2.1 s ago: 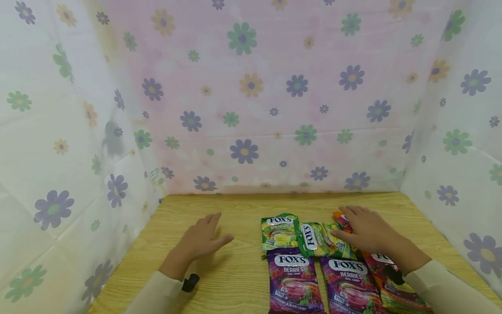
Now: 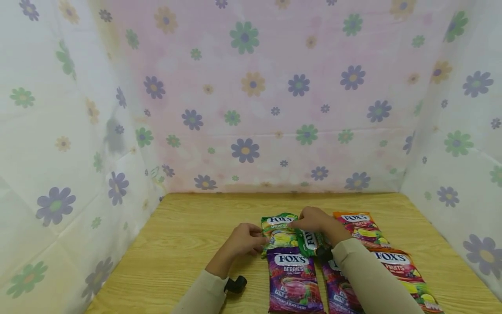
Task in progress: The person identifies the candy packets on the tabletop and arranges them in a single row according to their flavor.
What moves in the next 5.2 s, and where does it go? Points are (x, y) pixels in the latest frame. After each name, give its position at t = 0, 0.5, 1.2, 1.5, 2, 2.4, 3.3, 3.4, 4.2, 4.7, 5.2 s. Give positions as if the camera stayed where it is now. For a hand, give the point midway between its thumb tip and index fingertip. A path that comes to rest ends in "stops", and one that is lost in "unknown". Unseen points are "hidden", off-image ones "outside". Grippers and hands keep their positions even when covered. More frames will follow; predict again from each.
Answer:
green Fox's candy packet: (280, 233) (278, 230) (273, 226) (272, 224) (265, 218) (257, 214) (238, 205) (236, 203) (218, 201) (207, 207) (202, 213)
left hand: (261, 235) (260, 236) (255, 230) (253, 229) (245, 222) (236, 216) (216, 206) (213, 206) (195, 204) (184, 208) (179, 213)
right hand: (292, 227) (287, 225) (279, 218) (276, 214) (271, 209) (266, 207) (250, 202) (247, 202) (230, 206) (218, 215) (216, 222)

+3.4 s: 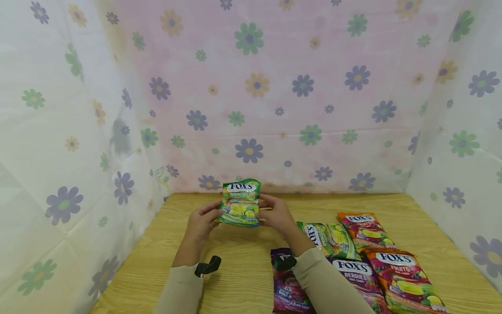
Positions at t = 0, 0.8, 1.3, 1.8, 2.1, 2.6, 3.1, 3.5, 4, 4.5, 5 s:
green Fox's candy packet: (240, 203) (222, 201) (211, 207) (207, 212) (206, 215) (205, 219) (206, 221) stops
left hand: (217, 206) (199, 204) (188, 208) (183, 213) (183, 215) (182, 217) stops
right hand: (251, 203) (234, 206) (222, 215) (220, 221) (221, 223) (220, 225) stops

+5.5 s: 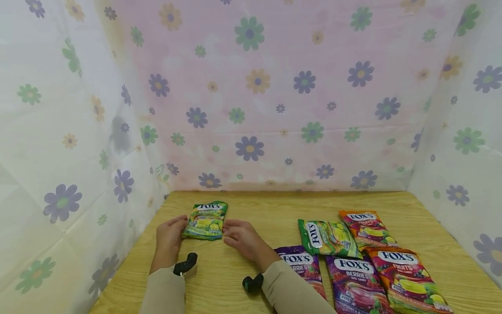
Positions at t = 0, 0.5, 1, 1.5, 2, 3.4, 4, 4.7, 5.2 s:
left hand: (182, 218) (180, 215) (189, 206) (210, 198) (231, 196) (288, 232) (306, 250) (322, 255) (315, 252)
right hand: (220, 226) (219, 225) (219, 218) (230, 206) (253, 205) (318, 200) (320, 210) (321, 217) (319, 223)

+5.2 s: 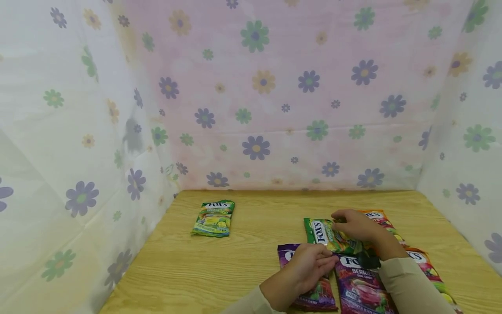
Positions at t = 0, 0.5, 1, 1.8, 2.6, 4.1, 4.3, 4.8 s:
green Fox's candy packet: (333, 236) (333, 235) (333, 234) (330, 230) (329, 224) (313, 216) (309, 215) (300, 211)
left hand: (321, 249) (319, 248) (319, 244) (317, 237) (309, 229) (294, 215) (288, 214) (278, 210)
right hand: (325, 221) (327, 219) (327, 218) (327, 213) (329, 207) (319, 200) (314, 199) (307, 199)

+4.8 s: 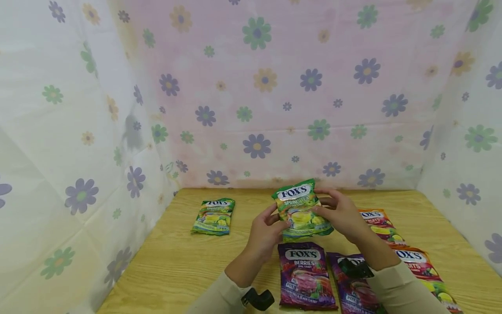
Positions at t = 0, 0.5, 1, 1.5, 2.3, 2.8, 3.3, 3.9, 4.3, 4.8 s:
green Fox's candy packet: (302, 210) (295, 205) (287, 197) (271, 187) (258, 189) (253, 196) (251, 207) (249, 215) (248, 216) (244, 217)
left hand: (279, 210) (271, 204) (264, 198) (249, 190) (238, 189) (232, 196) (230, 205) (229, 212) (227, 213) (223, 214)
right hand: (308, 198) (304, 193) (298, 189) (283, 183) (271, 195) (265, 202) (261, 210) (261, 217) stops

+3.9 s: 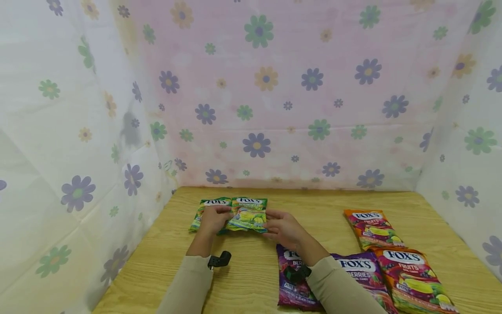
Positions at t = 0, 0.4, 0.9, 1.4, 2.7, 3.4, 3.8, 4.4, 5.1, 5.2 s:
purple Fox's Berries candy packet: (297, 280) (297, 280) (297, 280) (297, 280) (297, 280) (297, 280) (297, 280) (304, 275) (302, 269) (301, 267)
left hand: (228, 211) (226, 213) (221, 213) (216, 212) (223, 209) (261, 232) (272, 243) (276, 265) stops
right hand: (259, 217) (260, 218) (260, 219) (260, 219) (266, 212) (300, 229) (314, 234) (314, 260) (310, 255) (309, 254)

